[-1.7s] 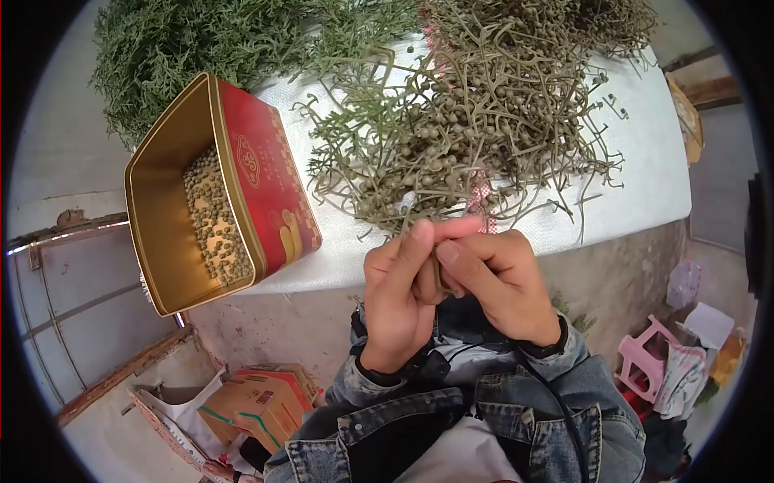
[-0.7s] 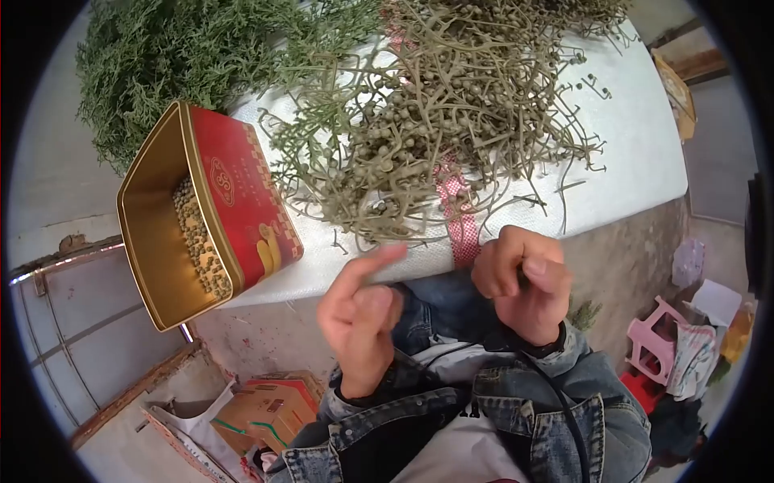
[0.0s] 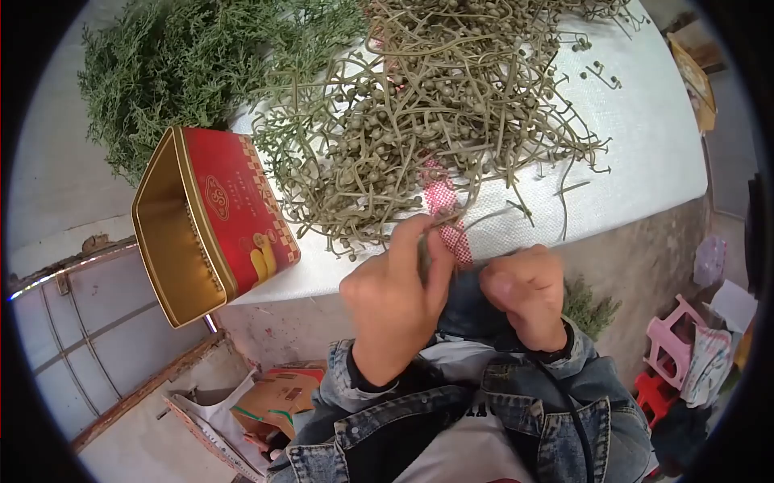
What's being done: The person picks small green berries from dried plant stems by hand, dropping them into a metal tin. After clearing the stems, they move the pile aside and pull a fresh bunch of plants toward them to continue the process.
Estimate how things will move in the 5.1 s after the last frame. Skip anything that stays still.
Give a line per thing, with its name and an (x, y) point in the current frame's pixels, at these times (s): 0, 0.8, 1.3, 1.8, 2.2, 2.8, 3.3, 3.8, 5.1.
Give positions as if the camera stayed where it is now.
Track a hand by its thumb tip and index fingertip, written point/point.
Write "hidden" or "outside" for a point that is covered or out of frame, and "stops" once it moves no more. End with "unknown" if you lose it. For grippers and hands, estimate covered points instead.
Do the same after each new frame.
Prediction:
handful of small green berries: hidden hidden hidden hidden (448, 287) (471, 326) hidden hidden (404, 333)
left hand: (427, 235)/(423, 220) (437, 258)/(439, 257) (448, 257)/(441, 270) (415, 221)/(443, 263) (416, 225)/(441, 268) (361, 292)/(374, 286) (432, 354)/(407, 363) (348, 291)/(362, 334) (174, 326)/(156, 308)
right hand: (494, 277)/(517, 307) (434, 288)/(463, 298) (428, 300)/(434, 289) (434, 299)/(441, 299) (442, 300)/(442, 294) (447, 333)/(469, 325) (432, 363)/(448, 355) (447, 365)/(456, 369) (397, 340)/(390, 323)

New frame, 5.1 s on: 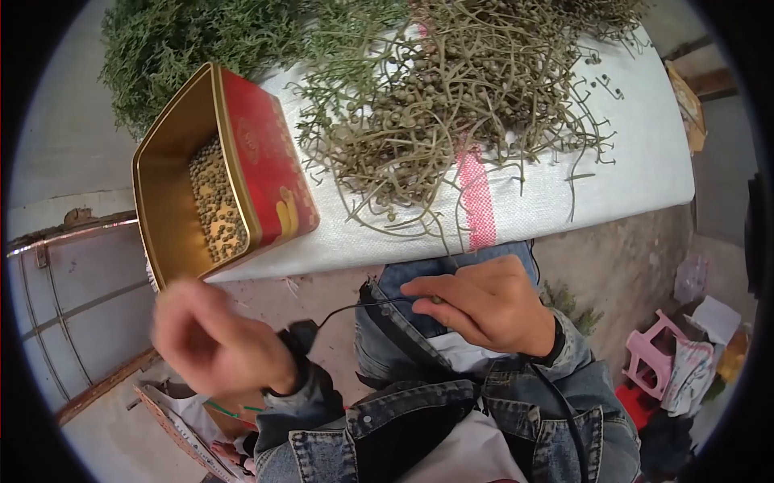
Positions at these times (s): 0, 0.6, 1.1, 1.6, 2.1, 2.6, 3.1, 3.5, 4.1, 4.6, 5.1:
tangled bunch of dried berry stems: (417, 127) (417, 127) (417, 127) (417, 127) (417, 127) (417, 127) (417, 127) (417, 127) (417, 127) (412, 139) (413, 152)
handful of small green berries: (437, 299) (432, 316) hidden hidden hidden hidden hidden hidden (465, 278) (469, 267) hidden
left hand: (173, 279)/(152, 257) (413, 315)/(419, 302) (415, 302)/(414, 290) (433, 310)/(433, 296) (418, 299)/(428, 291) (431, 359)/(434, 353) (451, 377)/(457, 371) (361, 259)/(355, 254) (323, 240)/(334, 232) (375, 218)/(376, 216) (400, 213)/(412, 223)
right hand: (429, 307)/(423, 289) (431, 332)/(442, 309) (458, 311)/(439, 293) (438, 294)/(445, 284) (438, 270)/(442, 289) (438, 344)/(468, 364) (453, 374)/(473, 380) (470, 301)/(485, 324) (433, 284)/(447, 310) (423, 268)/(451, 285) (406, 269)/(436, 283)

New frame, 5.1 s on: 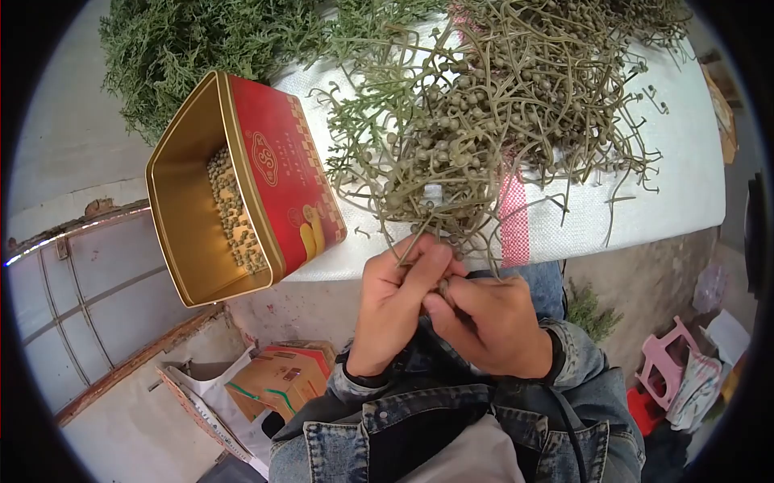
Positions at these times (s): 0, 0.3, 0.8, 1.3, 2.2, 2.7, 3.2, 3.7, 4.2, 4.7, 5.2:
tangled bunch of dried berry stems: (447, 167) (450, 163) (442, 154) (452, 156) (456, 163) (453, 156) (455, 161) (460, 169) (465, 160) (457, 155) (460, 169)
left hand: (432, 240)/(444, 249) (432, 239)/(450, 266) (419, 242)/(440, 276) (436, 238)/(444, 268) (444, 244)/(455, 285) (425, 234)/(436, 276) (441, 243)/(460, 280) (450, 260)/(472, 285) (444, 246)/(452, 291) (447, 241)/(443, 293) (449, 257)/(458, 302)
right hand: (435, 296)/(464, 311) (455, 300)/(466, 316) (479, 313)/(479, 321) (443, 303)/(458, 303) (454, 282)/(468, 301) (475, 301)/(479, 322) (447, 282)/(457, 290) (458, 293)/(458, 298) (457, 286)/(453, 292) (534, 300)/(512, 332) (479, 263)/(472, 294)

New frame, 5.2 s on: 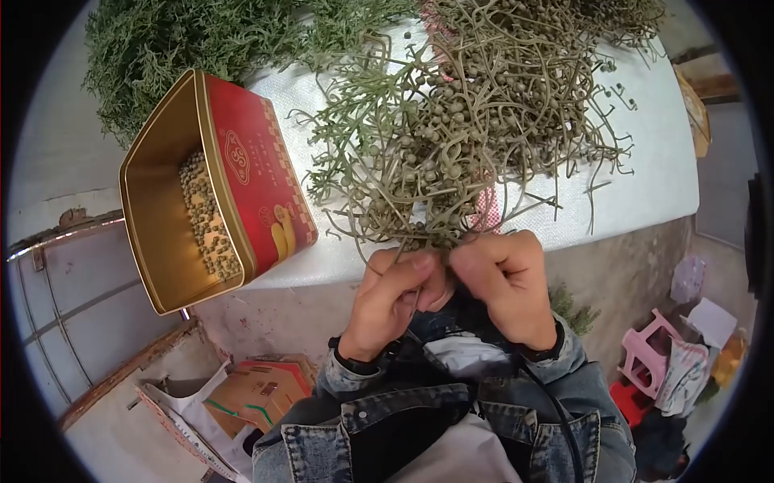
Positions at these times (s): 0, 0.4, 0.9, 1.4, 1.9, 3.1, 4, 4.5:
tangled bunch of dried berry stems: (431, 167) (430, 169) (441, 165) (441, 174) (435, 152) (420, 150) (428, 161) (443, 137)
left hand: (423, 252)/(434, 298) (418, 262)/(440, 295) (452, 237)/(458, 246) (442, 251)/(451, 244) (395, 214)/(409, 260) (401, 216)/(411, 248) (394, 271)/(390, 268) (386, 289)/(362, 251)
right hand: (453, 256)/(448, 289) (444, 267)/(456, 292) (447, 281)/(468, 286) (453, 284)/(471, 287) (459, 386)/(473, 374) (458, 346)/(460, 342) (453, 315)/(481, 366) (143, 256)/(187, 245)

